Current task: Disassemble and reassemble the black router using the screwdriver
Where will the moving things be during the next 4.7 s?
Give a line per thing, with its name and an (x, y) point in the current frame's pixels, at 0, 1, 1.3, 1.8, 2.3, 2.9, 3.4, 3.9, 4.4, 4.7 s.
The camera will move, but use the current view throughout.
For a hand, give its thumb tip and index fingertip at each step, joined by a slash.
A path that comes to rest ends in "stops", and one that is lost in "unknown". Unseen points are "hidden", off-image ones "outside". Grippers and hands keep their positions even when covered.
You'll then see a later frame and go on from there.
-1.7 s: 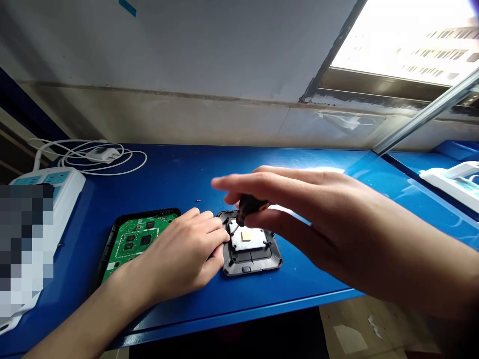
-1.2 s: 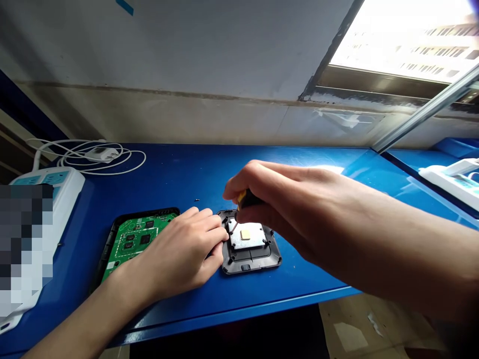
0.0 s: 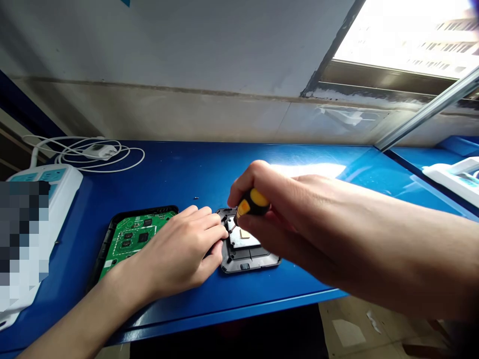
black and yellow screwdriver: (250, 204) (234, 189) (238, 199) (233, 190) (245, 194) (242, 189) (236, 195) (248, 207) (253, 192) (252, 194)
left hand: (218, 239)/(216, 253) (217, 240)/(215, 252) (216, 239)/(215, 252) (216, 239)/(215, 253) (217, 240)/(218, 250) (218, 239)/(218, 249) (233, 222)/(232, 233) (233, 226)/(236, 230) (211, 229)/(227, 241) (213, 229)/(227, 241)
right hand: (243, 222)/(255, 220) (211, 195)/(239, 203) (231, 219)/(247, 215) (206, 200)/(235, 191) (227, 212)/(243, 210) (197, 184)/(260, 199) (221, 211)/(212, 177) (247, 224)/(236, 198) (249, 204)/(231, 165) (234, 207)/(244, 187)

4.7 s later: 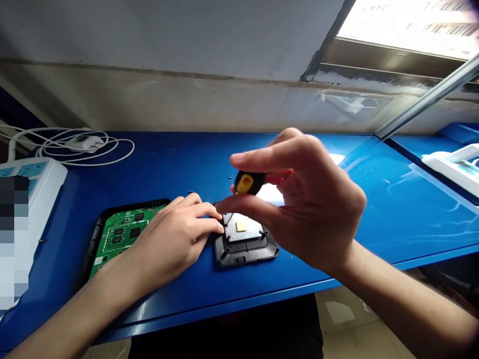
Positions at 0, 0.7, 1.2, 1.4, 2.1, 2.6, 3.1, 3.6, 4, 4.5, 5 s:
black and yellow screwdriver: (245, 185) (229, 207) (232, 197) (229, 201) (228, 191) (231, 189) (220, 207) (230, 193) (279, 150) (273, 170) (270, 176)
black router cover with label and metal plate: (245, 235) (239, 239) (238, 234) (238, 236) (237, 233) (236, 234) (235, 238) (240, 237) (241, 234) (263, 238) (263, 238)
left hand: (207, 223)/(222, 234) (204, 221)/(217, 237) (212, 220)/(220, 239) (213, 221)/(221, 240) (213, 225)/(222, 238) (211, 222)/(219, 239) (211, 222)/(217, 241) (211, 224)/(221, 237) (210, 225)/(220, 237) (184, 232)/(200, 213) unknown
right hand: (226, 200)/(235, 177) (216, 217)/(196, 187) (230, 210)/(205, 183) (226, 212)/(205, 176) (226, 209)/(195, 173) (230, 208)/(197, 173) (220, 225)/(188, 187) (228, 203)/(206, 165) (285, 135)/(296, 113) (267, 169)/(263, 156) (266, 172)/(266, 164)

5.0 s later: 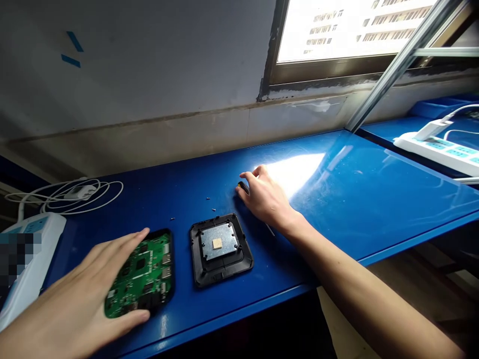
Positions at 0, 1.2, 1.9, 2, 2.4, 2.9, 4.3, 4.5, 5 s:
black and yellow screwdriver: (245, 189) (255, 193) stops
black router housing tray: hidden (211, 253) (211, 254) (211, 254) (204, 256) (200, 262) hidden (104, 342) (104, 342)
green circuit board: hidden (212, 253) (218, 251) (218, 250) (215, 247) (215, 221) (224, 248) (231, 251) (215, 264)
right hand: (239, 187)/(241, 178) (238, 271)/(224, 242) (242, 267)/(218, 239) (242, 267)/(218, 240) (230, 251)/(207, 234) (226, 233)/(210, 206) (243, 280)/(199, 229) (247, 287)/(198, 240) (236, 328)/(222, 208)

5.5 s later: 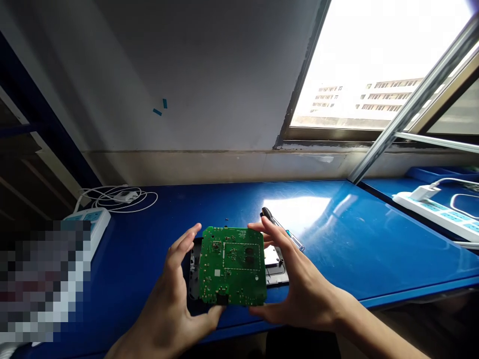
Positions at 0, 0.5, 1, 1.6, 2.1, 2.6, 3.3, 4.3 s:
black router cover with label and metal plate: (275, 262) (275, 262) (275, 262) (275, 262) (275, 262) (275, 262) (275, 262) (263, 260)
black router housing tray: (196, 272) (196, 272) (196, 272) (208, 276) (213, 277) (211, 270) stops
green circuit board: (232, 265) (237, 277) (202, 269) (211, 250) (221, 245) (216, 259) (213, 264) (215, 268)
left hand: (216, 288)/(196, 234) (229, 289)/(225, 239) (220, 321)/(192, 220) (212, 290)/(190, 210) (205, 300)/(195, 226) (205, 299)/(198, 230) (208, 316)/(200, 234) (206, 311)/(210, 248)
right hand: (252, 302)/(266, 219) (242, 336)/(262, 231) (231, 317)/(226, 232) (241, 270)/(232, 219) (248, 257)/(233, 219) (247, 268)/(226, 231) (242, 272)/(225, 236) (279, 289)/(254, 229)

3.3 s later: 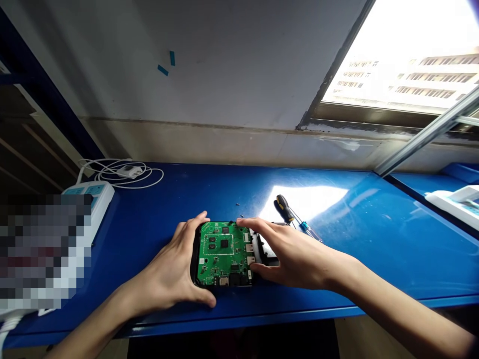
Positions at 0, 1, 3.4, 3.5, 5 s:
black router cover with label and metal plate: (267, 251) (277, 253) (226, 230) (226, 226) (227, 255)
black router housing tray: (220, 258) (223, 256) (239, 265) (239, 265) (226, 286)
green circuit board: (224, 253) (224, 256) (231, 271) (231, 271) hidden
left hand: (215, 301)/(208, 218) (213, 296)/(218, 234) unknown
right hand: (254, 262)/(237, 223) (292, 283)/(268, 218) (237, 295)/(243, 194) (236, 288)/(245, 188) (239, 303)/(231, 209)

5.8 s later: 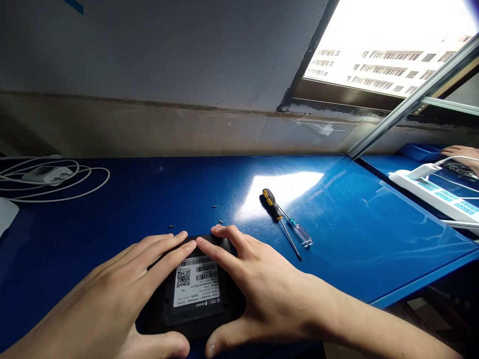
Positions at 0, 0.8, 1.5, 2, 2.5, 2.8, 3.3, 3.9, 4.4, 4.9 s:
black and yellow screwdriver: (275, 211) (275, 211) (274, 203) (271, 203) (267, 198) (273, 189) (260, 185) (261, 191) (255, 195) (253, 182)
black router housing tray: (195, 324) (195, 327) (200, 338) stops
small metal screw: (221, 220) (221, 220) (221, 220) (221, 220) (221, 220) (221, 220) (221, 220) (221, 247) hidden hidden
left hand: (171, 320)/(193, 241) (176, 319)/(200, 240) (189, 285)/(193, 250) (184, 298)/(200, 261) (169, 325)/(205, 254) (170, 326)/(205, 253) (172, 326)/(207, 256) (177, 331)/(207, 256) stops
right hand: outside/(196, 234) outside/(195, 238) (257, 195)/(267, 188) (254, 197)/(263, 192) (258, 192)/(259, 178) (273, 172)/(268, 157) (267, 173)/(271, 159) (272, 168)/(272, 159) (266, 176)/(267, 162) (264, 178)/(272, 165)

